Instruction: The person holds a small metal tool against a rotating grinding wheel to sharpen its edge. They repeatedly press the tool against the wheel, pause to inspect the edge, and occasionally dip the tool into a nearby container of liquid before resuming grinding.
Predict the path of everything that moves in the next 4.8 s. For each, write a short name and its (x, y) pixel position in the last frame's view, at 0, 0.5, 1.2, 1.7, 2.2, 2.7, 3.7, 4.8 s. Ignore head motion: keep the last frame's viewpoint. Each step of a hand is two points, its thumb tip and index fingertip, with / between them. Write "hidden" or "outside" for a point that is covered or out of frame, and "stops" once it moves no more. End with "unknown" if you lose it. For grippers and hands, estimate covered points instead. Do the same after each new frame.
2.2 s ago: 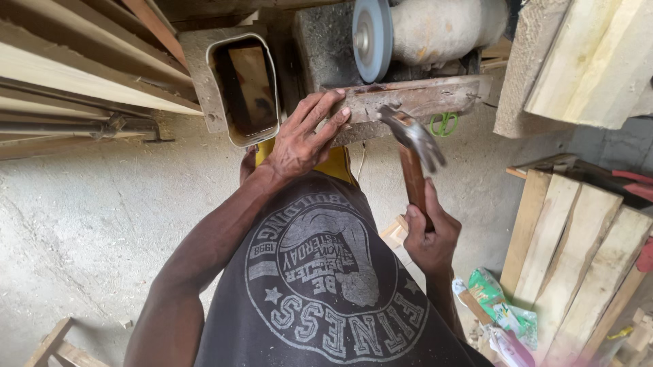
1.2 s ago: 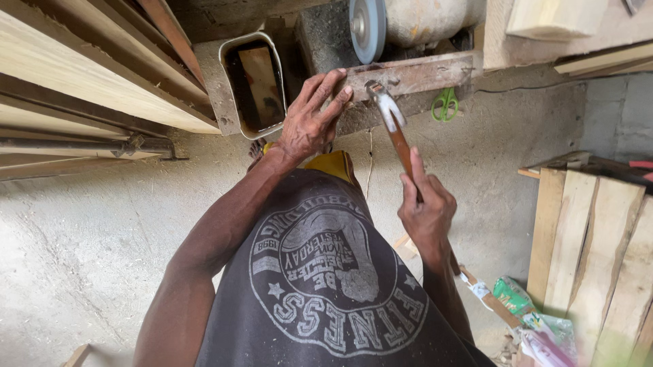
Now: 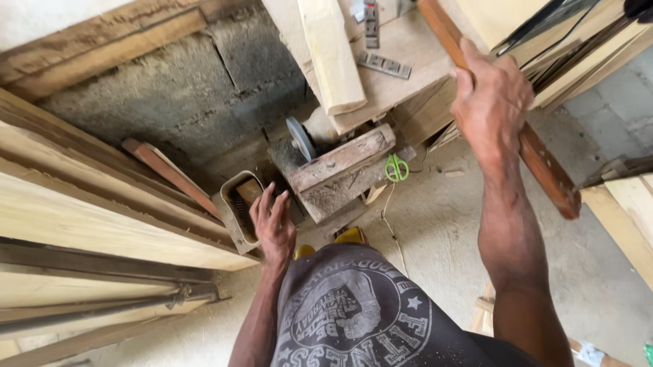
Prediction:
claw hammer with wooden handle: (490, 97) (470, 205) stops
small slotted metal blade: (385, 65) (409, 69) (240, 226) (253, 218) (268, 209) (304, 179) (308, 179) (308, 198)
left hand: (286, 207)/(285, 195) (256, 241)/(253, 233) (220, 285)/(218, 278) (200, 313)/(197, 305) (252, 221)/(248, 215) (288, 186)/(285, 181) (291, 183)/(286, 184) (291, 213)/(285, 208)
right hand: (458, 76)/(469, 47) (392, 75)/(405, 65) (244, 237)/(227, 227) (242, 230)/(234, 223) (273, 204)/(275, 201) (316, 172)/(319, 169) (322, 169)/(326, 171) (324, 195)/(324, 189)

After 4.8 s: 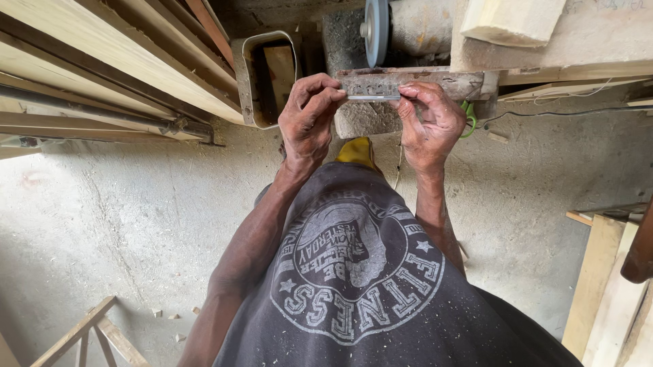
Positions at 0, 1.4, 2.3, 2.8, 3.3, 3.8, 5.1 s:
claw hammer with wooden handle: (641, 250) (641, 250) outside (576, 192) (418, 154) (418, 125) outside
small slotted metal blade: (371, 91) (373, 108) (332, 88) (342, 111) (323, 91) (325, 97) (305, 87)
left hand: (345, 102)/(344, 93) (339, 96)/(332, 85) (317, 83)/(321, 79) (345, 96)/(342, 100) (336, 91)/(336, 87) (330, 88)/(330, 86) (291, 71)/(295, 60)
right hand: (398, 98)/(403, 91) (401, 117)/(406, 113) outside (604, 197)/(581, 162) (379, 116)/(382, 76) (358, 43)/(368, 30) outside

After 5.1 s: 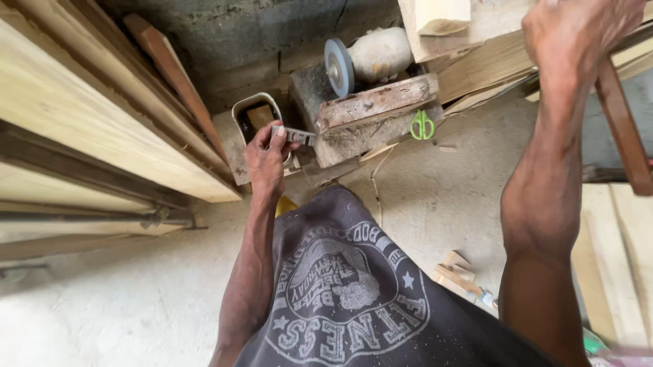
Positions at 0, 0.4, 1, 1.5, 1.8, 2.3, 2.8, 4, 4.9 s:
claw hammer with wooden handle: (607, 87) (634, 108) stops
small slotted metal blade: (295, 136) (339, 102) (361, 100) (360, 104) (364, 103) (355, 103) (346, 106) (346, 106) (201, 222)
left hand: (283, 124)/(283, 117) (323, 104)/(319, 94) (345, 104)/(342, 99) (343, 107)/(333, 107) (347, 108)/(337, 113) (337, 109)/(327, 114) (328, 113)/(318, 119) (329, 111)/(319, 114) (193, 215)/(185, 208)
right hand: outside outside (379, 96)/(378, 94) (378, 98)/(380, 97) (386, 96)/(389, 99) (376, 98)/(379, 103) (366, 100)/(371, 103) (364, 102)/(370, 105) (223, 238)/(215, 239)

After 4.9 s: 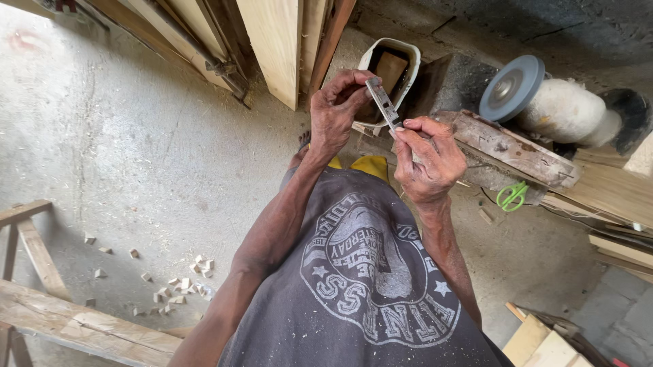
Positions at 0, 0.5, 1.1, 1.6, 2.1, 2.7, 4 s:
small slotted metal blade: (384, 104) (358, 95) (407, 100) (457, 106) (528, 125) (516, 122) (516, 121)
left hand: (370, 91)/(371, 80) (323, 96)/(324, 90) (300, 107)/(302, 104) (435, 99)/(435, 92) (515, 117)/(508, 111) (500, 109)/(486, 105) (497, 111)/(484, 110)
right hand: (396, 132)/(401, 130) (374, 98)/(373, 93) (370, 88)/(366, 78) (482, 116)/(488, 109) (550, 135)/(555, 134) (542, 133)/(541, 139) (539, 132)/(541, 139)

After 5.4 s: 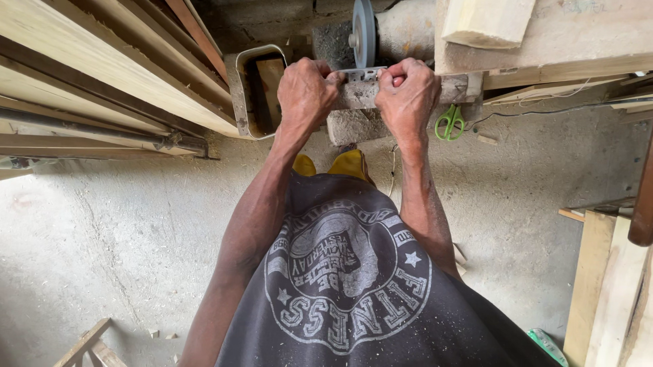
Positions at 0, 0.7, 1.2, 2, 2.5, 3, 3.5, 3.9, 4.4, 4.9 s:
claw hammer with wooden handle: (644, 194) (644, 194) (644, 194) (644, 194) (644, 194) (644, 194) outside (639, 161) (598, 226) (549, 173)
small slotted metal blade: (362, 74) (276, 110) (210, 162) (206, 172) (221, 161) (287, 145) (370, 147) (372, 133) hidden hidden
left hand: (338, 72)/(332, 76) (258, 112)/(246, 103) (196, 159)/(183, 153) (196, 169)/(184, 166) (208, 162)/(200, 153) (271, 151)/(269, 147) (364, 147)/(365, 143) (358, 146)/(367, 131) (358, 139)/(363, 124) (358, 139)/(360, 129)
right hand: (389, 73)/(390, 78) (302, 117)/(307, 114) (234, 168)/(233, 169) (226, 180)/(224, 178) (246, 167)/(243, 165) (467, 156)/(449, 151) (646, 119)/outside (621, 134)/(607, 131) (538, 202)/(519, 185) (527, 143)/(532, 138)

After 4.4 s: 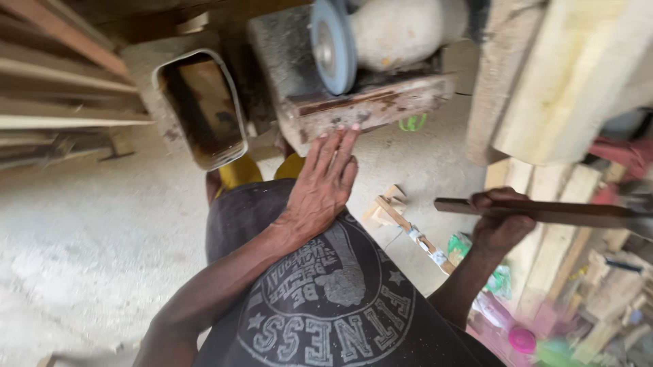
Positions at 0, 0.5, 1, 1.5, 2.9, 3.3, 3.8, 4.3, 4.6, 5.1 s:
claw hammer with wooden handle: (551, 212) (512, 169) (538, 149) (517, 149) (445, 249) (447, 265) outside hidden hidden hidden
small slotted metal blade: hidden hidden hidden hidden hidden hidden hidden (258, 208) (175, 241) hidden
left hand: (343, 177)/(345, 159) (342, 176)/(342, 163) (345, 178)/(345, 161) (347, 178)/(349, 158) (339, 171)/(344, 148) (337, 167)/(342, 143) (337, 189)/(339, 181) (230, 221)/(229, 210) (151, 246)/(153, 236) (107, 221)/(105, 203)
right hand: (524, 224)/(498, 196) (508, 161)/(509, 151) (543, 134)/(537, 143) (522, 138)/(514, 138) (397, 203)/(410, 166) (400, 209)/(407, 172) (642, 206)/outside (467, 266)/(499, 260) (191, 253)/(185, 234) (156, 133)/(150, 130)

